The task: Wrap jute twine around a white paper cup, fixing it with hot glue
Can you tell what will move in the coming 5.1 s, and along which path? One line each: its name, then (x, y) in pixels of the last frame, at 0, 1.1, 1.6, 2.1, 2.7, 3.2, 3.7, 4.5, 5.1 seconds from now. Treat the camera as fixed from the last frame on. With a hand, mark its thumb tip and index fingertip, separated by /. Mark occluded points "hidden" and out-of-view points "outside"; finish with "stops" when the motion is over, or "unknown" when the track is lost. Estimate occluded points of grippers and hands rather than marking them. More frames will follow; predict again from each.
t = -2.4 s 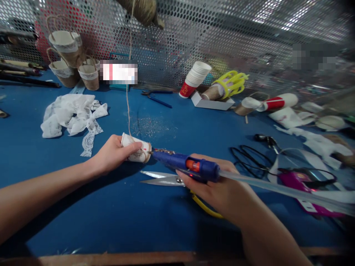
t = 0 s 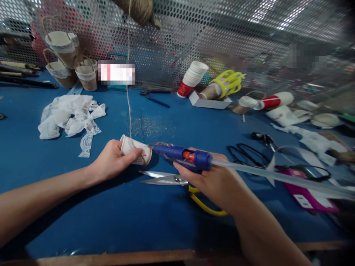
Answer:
white paper cup: (136, 151) (135, 149) (134, 146) (135, 147) (139, 156) (140, 160) stops
blue hot glue gun: (185, 157) (185, 169) (200, 131) (172, 126) (173, 127) stops
jute twine strand: (129, 111) (129, 111) (129, 111) (129, 111) (141, 110) (160, 110) (160, 113) (155, 114) (151, 114)
left hand: (142, 151)/(142, 158) (142, 147)/(141, 152) (141, 144)/(142, 148) (141, 150)/(145, 151) (147, 155)/(145, 162) (148, 155)/(148, 160) (147, 158)/(149, 162) (145, 160)/(146, 164) (145, 163)/(146, 167)
right hand: (182, 162)/(187, 171) (182, 175)/(186, 181) (186, 141)/(187, 145) (173, 129)/(181, 135) (143, 134)/(144, 136) (158, 131)/(159, 132) (159, 133)/(160, 136) (156, 138)/(156, 140) (154, 142)/(154, 145)

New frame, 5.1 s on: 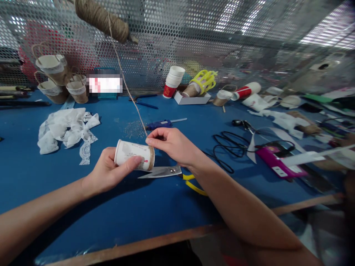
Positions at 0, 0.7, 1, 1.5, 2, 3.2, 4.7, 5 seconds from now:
white paper cup: (134, 156) (133, 155) (127, 147) (129, 145) (133, 147) (138, 162) (132, 152) (131, 151)
jute twine strand: (140, 117) (138, 117) (130, 114) (130, 114) (130, 114) (115, 114) (111, 118) (111, 118)
left hand: (140, 158)/(143, 163) (139, 150)/(139, 154) (132, 135)/(132, 143) (133, 136)/(135, 143) (139, 146)/(142, 147) (143, 167)/(141, 176) (138, 145)/(138, 152) (137, 145)/(138, 151)
right hand: (146, 140)/(147, 143) (148, 140)/(149, 146) (145, 147)/(146, 148) (145, 155)/(150, 155) (147, 163)/(151, 158) (128, 125)/(119, 132) (168, 131)/(167, 130) (171, 132)/(171, 126)

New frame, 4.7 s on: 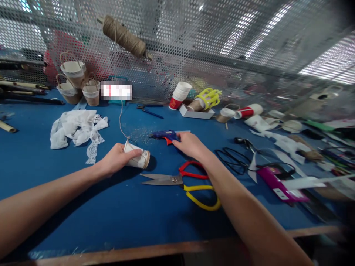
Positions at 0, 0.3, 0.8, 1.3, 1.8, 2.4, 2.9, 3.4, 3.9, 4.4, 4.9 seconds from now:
blue hot glue gun: (168, 137) (169, 133) (185, 149) (182, 160) (180, 162) (180, 164) (180, 165) (180, 164) (182, 161) (184, 161) (181, 159)
left hand: (143, 151)/(142, 157) (142, 150)/(142, 156) (142, 150)/(142, 157) (143, 149)/(143, 157) (143, 149)/(145, 155) (143, 149)/(145, 155) (143, 149)/(145, 155) (143, 149)/(144, 156) (144, 153)/(144, 161) (143, 156)/(144, 164) (143, 157)/(142, 168)
right hand: (172, 141)/(171, 140) (174, 142)/(175, 136) (175, 159)/(173, 162) (176, 169)/(185, 177) (178, 168)/(176, 175) unknown

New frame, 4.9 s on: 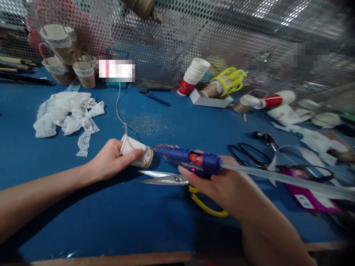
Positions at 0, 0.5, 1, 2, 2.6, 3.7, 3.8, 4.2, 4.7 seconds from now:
blue hot glue gun: (191, 160) (190, 160) (193, 167) (192, 170) (192, 164) (189, 158) (187, 157) (192, 164) (200, 156)
left hand: (142, 152)/(140, 164) (143, 152)/(141, 162) (143, 151)/(143, 161) (143, 148)/(144, 158) (143, 151)/(145, 158) (142, 152)/(143, 160) (142, 151)/(143, 160) (143, 149)/(144, 158) (140, 145)/(141, 151)
right hand: (184, 165)/(193, 176) (184, 166)/(189, 176) (191, 169)/(187, 180) (188, 173)/(186, 181) (189, 167)/(190, 179) (181, 167)/(187, 174) (181, 168)/(187, 174) (187, 171)/(189, 180) (186, 168)/(194, 171)

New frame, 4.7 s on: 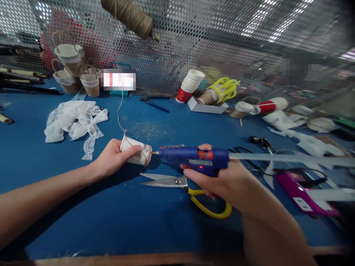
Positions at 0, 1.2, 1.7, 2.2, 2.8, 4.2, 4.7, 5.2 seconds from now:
white paper cup: (136, 151) (140, 157) (142, 162) (142, 163) (141, 161) (139, 160) stops
blue hot glue gun: (197, 159) (170, 135) stops
jute twine strand: (118, 115) (118, 111) (108, 119) (121, 115) (161, 105) (142, 117) (138, 119) (136, 120)
left hand: (141, 148)/(142, 155) (145, 158)/(136, 169) (147, 164)/(136, 174) (147, 168)/(136, 180) (151, 159)/(150, 166) (143, 164)/(134, 177) (142, 161)/(140, 172) (142, 156)/(141, 164)
right hand: (184, 169)/(192, 172) (124, 134)/(123, 137) (133, 136)/(130, 153) (136, 141)/(136, 141) (168, 127)/(172, 127) (154, 139)/(156, 140) (151, 143)/(152, 143) (149, 144)/(151, 144)

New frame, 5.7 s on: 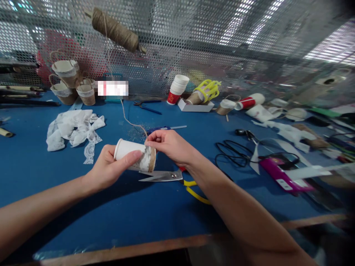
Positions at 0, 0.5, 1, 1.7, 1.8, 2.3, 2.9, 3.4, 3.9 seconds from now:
blue hot glue gun: (158, 130) (158, 130) (158, 130) (158, 130) (158, 130) (158, 130) (158, 130) (163, 133) (175, 142)
jute twine strand: (131, 123) (115, 123) stops
left hand: (139, 154)/(138, 162) (140, 155)/(142, 161) (147, 157)/(151, 155) (146, 157)/(150, 159) (146, 159)/(149, 162) (145, 152)/(140, 165) (138, 146)/(134, 158) (137, 145)/(119, 157) (137, 143)/(125, 151)
right hand: (144, 143)/(146, 144) (160, 129)/(160, 142) (156, 151)/(157, 156) (153, 149)/(153, 145) (154, 146)/(149, 144) (145, 157)/(136, 151) (173, 130)/(170, 128) (168, 139)/(169, 135) (171, 155)/(172, 158)

